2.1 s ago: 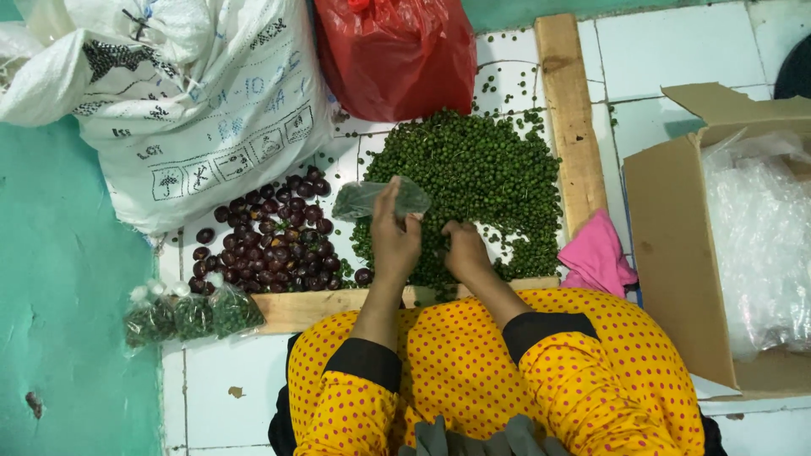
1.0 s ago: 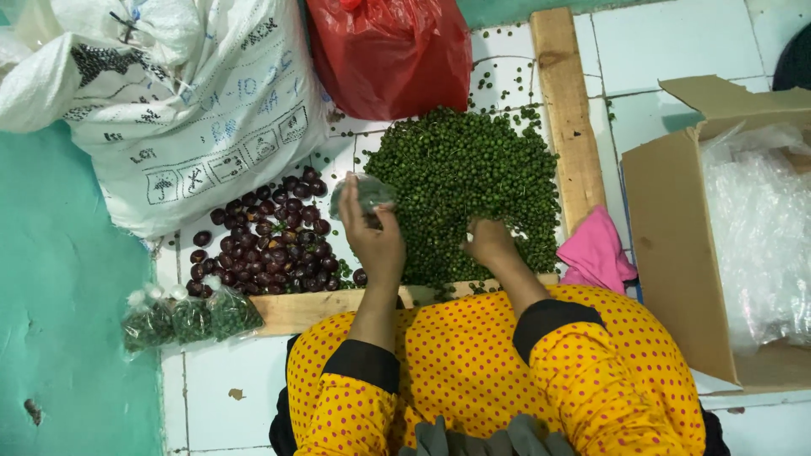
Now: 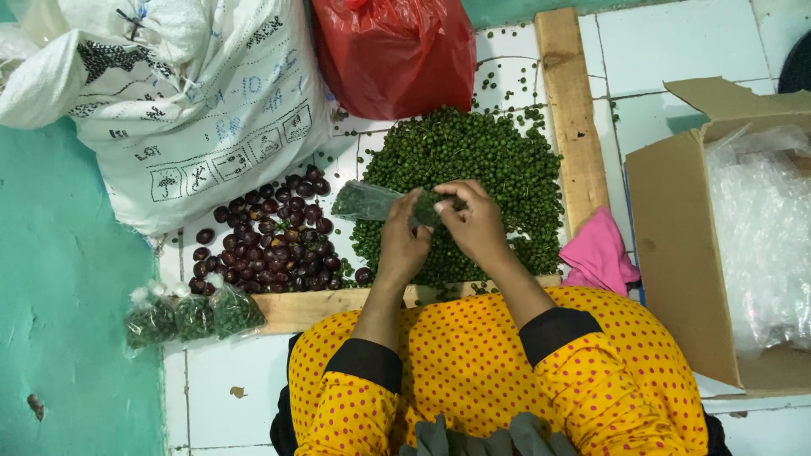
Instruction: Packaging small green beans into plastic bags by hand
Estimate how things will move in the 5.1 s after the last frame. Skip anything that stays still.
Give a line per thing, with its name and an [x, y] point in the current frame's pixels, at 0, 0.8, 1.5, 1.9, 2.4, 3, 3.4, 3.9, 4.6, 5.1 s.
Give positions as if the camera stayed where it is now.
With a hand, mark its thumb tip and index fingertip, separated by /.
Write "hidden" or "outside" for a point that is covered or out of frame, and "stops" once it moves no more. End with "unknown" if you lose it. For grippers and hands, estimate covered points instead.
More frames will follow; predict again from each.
small clear plastic bag of green beans: [376, 203] [375, 202] [377, 202] [374, 201] [373, 204] [411, 229] [439, 267] [456, 283] [475, 322] [472, 313]
left hand: [421, 224]/[419, 188] [416, 220]/[410, 182] [422, 225]/[420, 189] [419, 224]/[416, 184] [416, 228]/[414, 187] [411, 234]/[421, 221] [419, 268]/[422, 264] [436, 281]/[431, 277] [436, 293]/[420, 244] [470, 279]/[476, 261]
right hand: [443, 203]/[438, 188] [453, 238]/[450, 229] [451, 205]/[438, 193] [434, 230]/[430, 212] [432, 221]/[415, 216] [447, 219]/[428, 222] [457, 246]/[455, 250] [476, 257]/[472, 258] [462, 286]/[450, 286] [449, 311]/[445, 325]

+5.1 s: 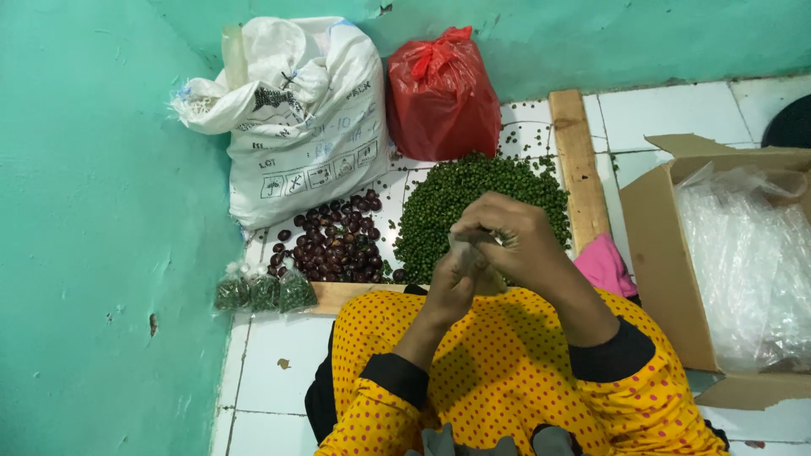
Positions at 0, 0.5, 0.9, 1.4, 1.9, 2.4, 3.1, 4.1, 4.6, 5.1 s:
small clear plastic bag of green beans: [479, 266] [475, 262] [489, 274] [489, 291] [482, 304] [495, 309] [493, 301] [489, 297] [480, 321] [470, 277]
left hand: [484, 263]/[490, 252] [465, 248]/[481, 260] [497, 284]/[501, 287] [483, 282]/[497, 298] [478, 304]/[490, 317] [494, 309]/[499, 321] [496, 297]/[506, 300] [484, 297]/[491, 313] [484, 311]/[494, 323] [471, 281]/[469, 280]
right hand: [456, 225]/[453, 230] [502, 241]/[520, 190] [491, 250]/[480, 246] [474, 286]/[462, 255] [556, 232]/[521, 229] [501, 267]/[481, 280] [488, 288]/[490, 276] [514, 271]/[520, 260] [508, 292]/[504, 279] [517, 257]/[517, 253]

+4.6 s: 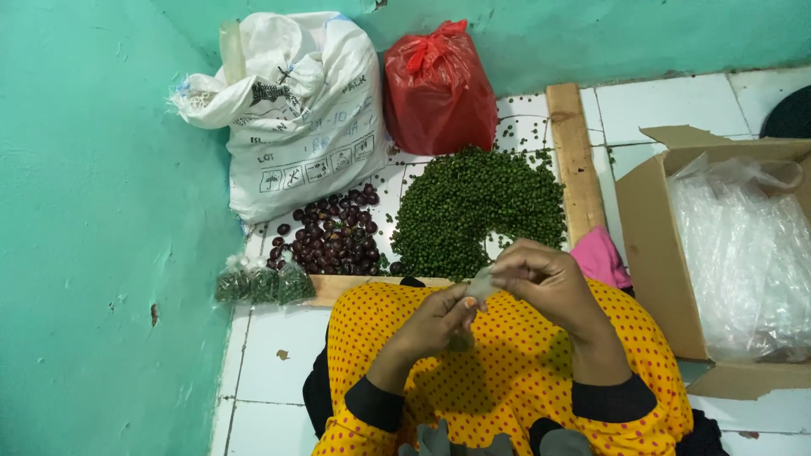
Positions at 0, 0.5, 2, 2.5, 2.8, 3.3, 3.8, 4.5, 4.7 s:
small clear plastic bag of green beans: [469, 310] [458, 267] [502, 224] [462, 264] [461, 270] [465, 267] [469, 271] [466, 282] [470, 291]
left hand: [474, 301]/[483, 313] [459, 271]/[458, 271] [489, 238]/[495, 225] [458, 253]/[463, 244] [452, 251]/[460, 244] [466, 255]/[469, 252] [470, 256]/[466, 259] [458, 246]/[475, 250] [469, 246]/[481, 257]
right hand: [494, 281]/[490, 269] [503, 247]/[504, 243] [458, 266]/[461, 251] [479, 259]/[474, 252] [460, 265]/[467, 253] [477, 253]/[476, 250] [476, 254]/[470, 247] [471, 251]/[468, 252] [480, 242]/[476, 243]

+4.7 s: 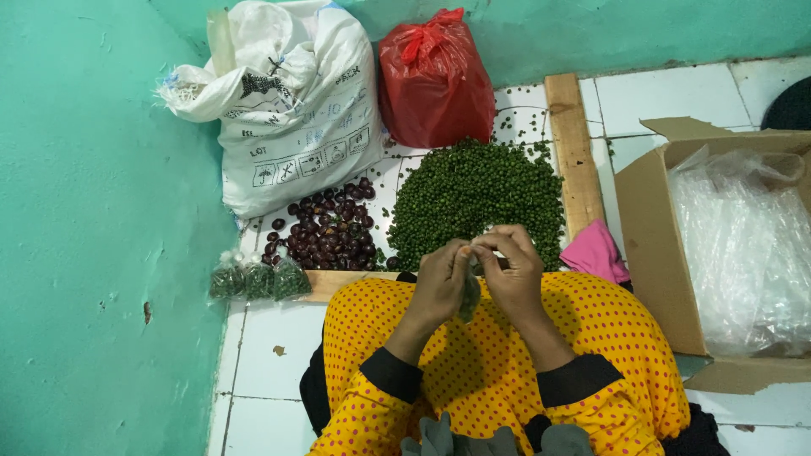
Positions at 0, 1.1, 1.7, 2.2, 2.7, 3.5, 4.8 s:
small clear plastic bag of green beans: [469, 289] [456, 269] [461, 262] [437, 261] [306, 260] [330, 285] [312, 283]
left hand: [468, 243]/[480, 254] [439, 236]/[453, 226] [469, 271]/[455, 255] [428, 281]/[416, 266] [299, 277]/[292, 274] [333, 297]/[322, 295] [450, 215]/[424, 198]
right hand: [480, 238]/[475, 240] [462, 261]/[463, 233] [469, 254]/[470, 243] [453, 248]/[450, 246] [307, 245]/[313, 242] [339, 273]/[344, 266] [524, 214]/[518, 179]

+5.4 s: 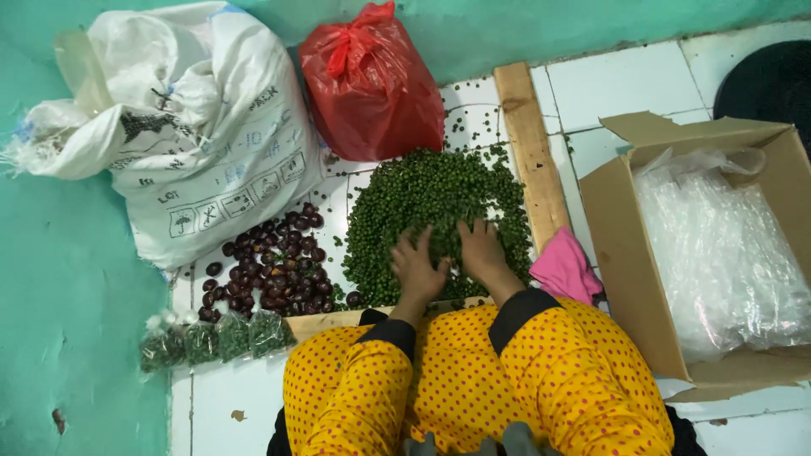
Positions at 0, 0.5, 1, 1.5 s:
left hand: [448, 260]/[429, 227] [434, 229]/[420, 201] [433, 223]/[416, 198] [454, 264]/[443, 227]
right hand: [472, 255]/[459, 223] [465, 205]/[460, 190] [449, 210]/[441, 190] [461, 241]/[453, 230]

